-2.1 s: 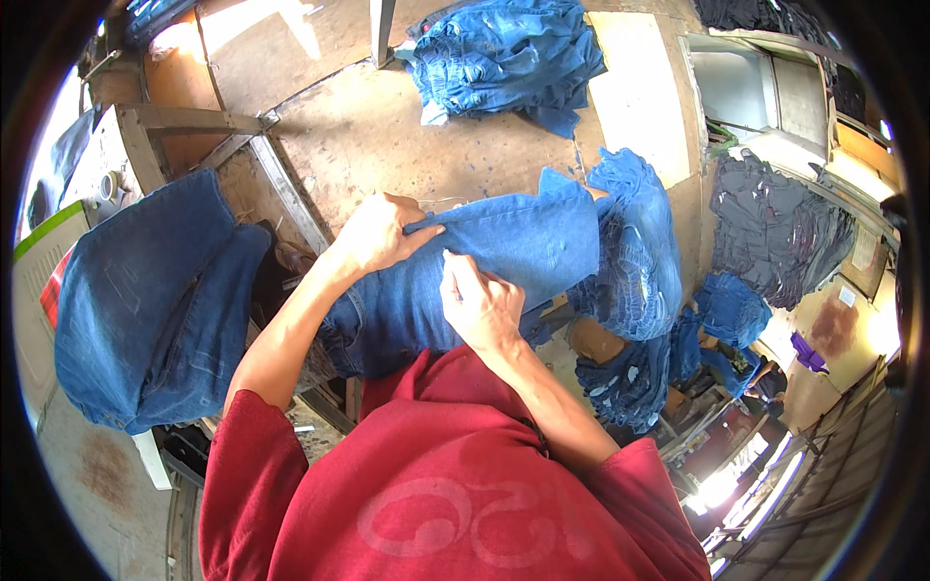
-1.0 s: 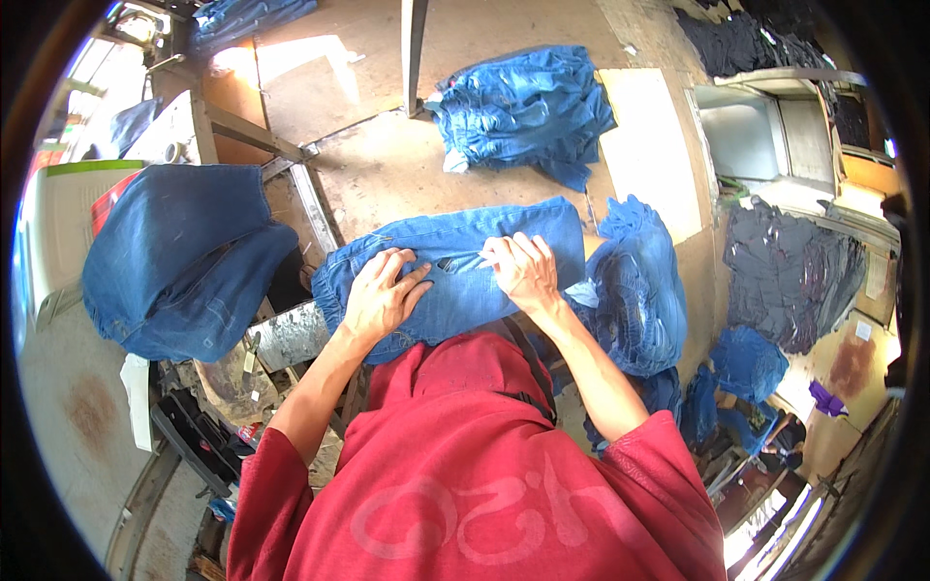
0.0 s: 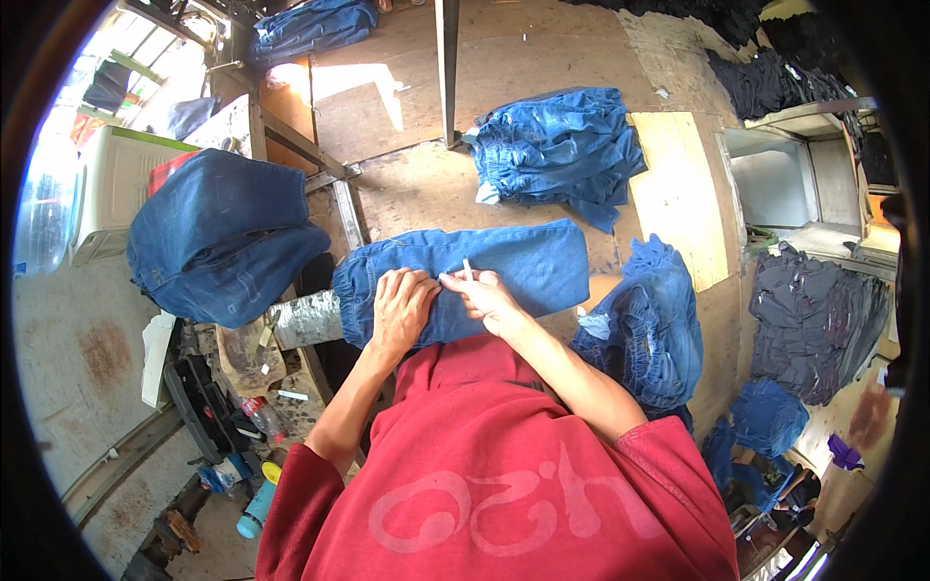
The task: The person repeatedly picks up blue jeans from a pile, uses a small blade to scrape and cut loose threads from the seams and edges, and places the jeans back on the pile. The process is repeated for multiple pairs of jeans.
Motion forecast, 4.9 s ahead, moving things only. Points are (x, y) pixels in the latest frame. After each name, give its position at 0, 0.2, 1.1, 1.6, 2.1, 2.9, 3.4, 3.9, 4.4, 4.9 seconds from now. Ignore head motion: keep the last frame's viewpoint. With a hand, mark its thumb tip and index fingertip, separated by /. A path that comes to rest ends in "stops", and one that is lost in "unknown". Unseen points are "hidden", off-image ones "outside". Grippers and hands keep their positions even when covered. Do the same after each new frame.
small white blade: (468, 270) (489, 267) (493, 244) (492, 237) (456, 250) (462, 285) (470, 308) (459, 286) (470, 308) (477, 293)
left hand: (434, 290)/(432, 282) (432, 287)/(430, 278) (439, 263)/(433, 258) (454, 277)/(444, 257) (440, 252)/(429, 253) (458, 320)/(441, 241) (456, 308)/(452, 266) (445, 297)/(442, 290) (443, 306)/(442, 300) (444, 313)/(443, 308)
right hand: (446, 276)/(450, 284) (461, 271)/(461, 276) (480, 249)/(485, 248) (477, 239)/(483, 239) (457, 250)/(457, 248) (457, 286)/(453, 274) (463, 304)/(467, 295) (462, 286)/(464, 280) (470, 306)/(472, 301) (461, 306)/(465, 299)

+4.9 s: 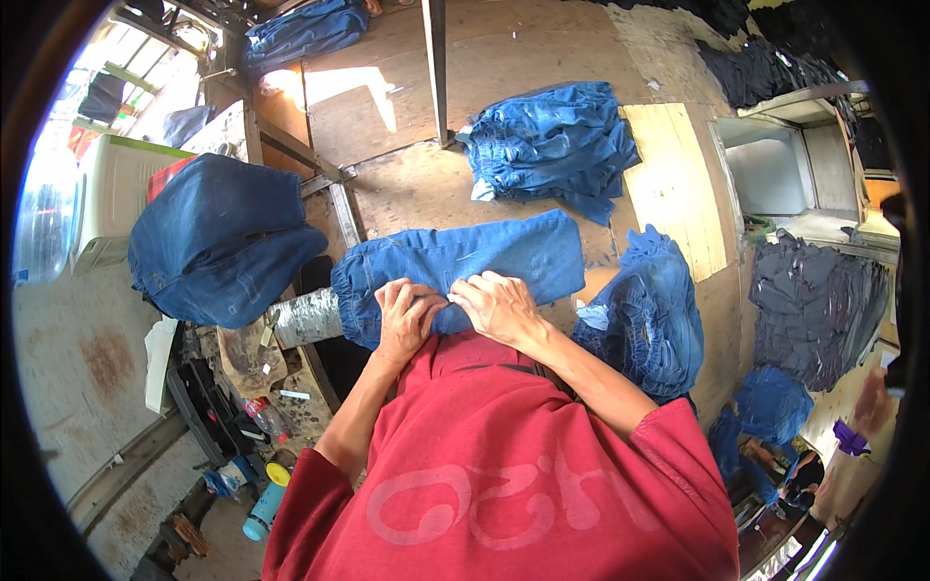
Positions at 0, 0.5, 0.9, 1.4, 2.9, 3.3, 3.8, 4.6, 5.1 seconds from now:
small white blade: (473, 286) (479, 271) (471, 272) (486, 275) (478, 282) (472, 278) (482, 278) (478, 291) (478, 259)
left hand: (441, 307)/(440, 301) (429, 295)/(422, 290) (439, 282)/(432, 273) (447, 280)/(447, 283) (443, 283)/(447, 290) (448, 286)/(450, 290) (443, 282)/(445, 288) (435, 288)/(442, 293) (457, 304)/(450, 293)
right hand: (457, 298)/(461, 292) (468, 281)/(479, 272) (468, 268)/(469, 265) (476, 270)/(479, 267) (463, 285)/(462, 292) (465, 284)/(464, 296) (462, 285)/(459, 294) (460, 298)/(458, 304) (462, 260)/(470, 248)

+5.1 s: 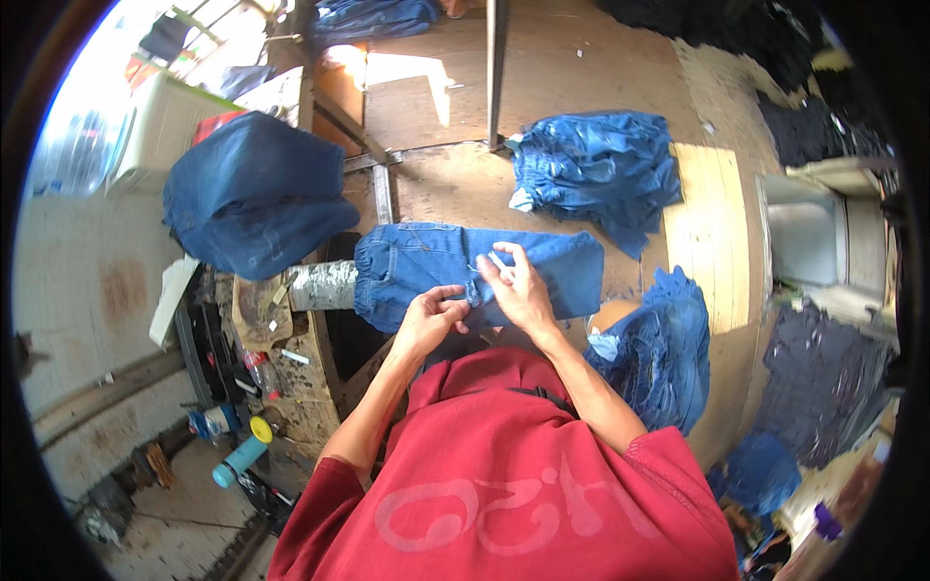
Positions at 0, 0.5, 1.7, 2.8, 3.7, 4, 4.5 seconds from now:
small white blade: (498, 263) (323, 289) hidden hidden hidden hidden hidden
flat brownish knife: (280, 293) (280, 293) (500, 282) (495, 284) (500, 268) (514, 222) (484, 241)
left hand: (469, 302)/(466, 291) (490, 291)/(488, 289) (471, 328)/(459, 304) (450, 252)/(447, 218) (453, 298)/(445, 230) (456, 294)/(440, 224) (463, 242)/(459, 239)
right hand: (483, 261)/(493, 251) (323, 296)/(320, 285) (500, 291)/(510, 291) (500, 273)/(503, 275) (506, 256)/(508, 255) (521, 227)/(520, 226) (487, 247)/(478, 262)

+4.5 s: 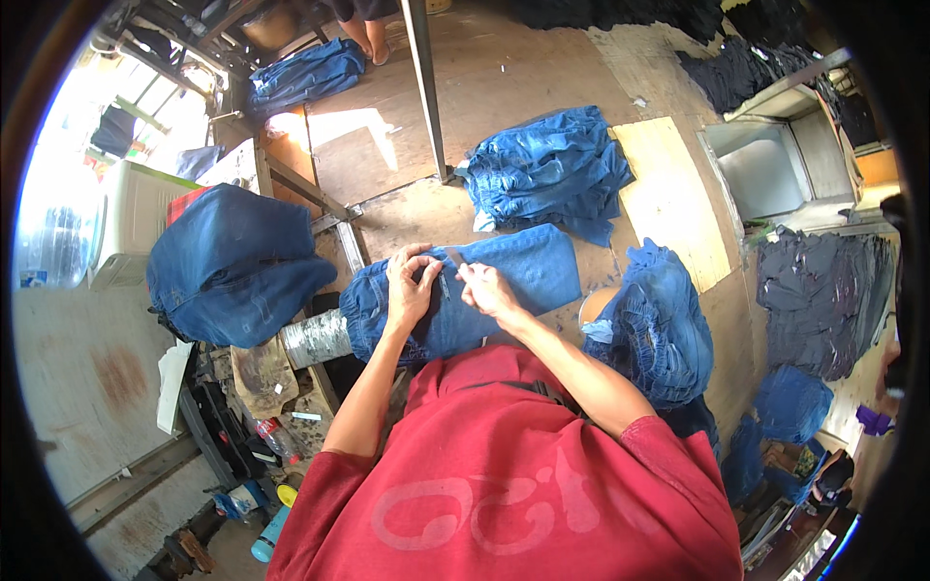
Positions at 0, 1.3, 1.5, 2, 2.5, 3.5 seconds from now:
flat brownish knife: (458, 261) (542, 278) (540, 278) (533, 267) (549, 263) (547, 267)
left hand: (439, 266)/(434, 265) (513, 288)/(509, 276) (506, 284)/(501, 280) (509, 287)/(507, 281) (512, 286)/(511, 282) (506, 291)/(501, 285)
right hand: (461, 265)/(457, 282) (541, 281)/(549, 271) (548, 280)/(549, 273) (522, 282)/(525, 283) (532, 277)/(532, 279) (528, 282)/(528, 287)

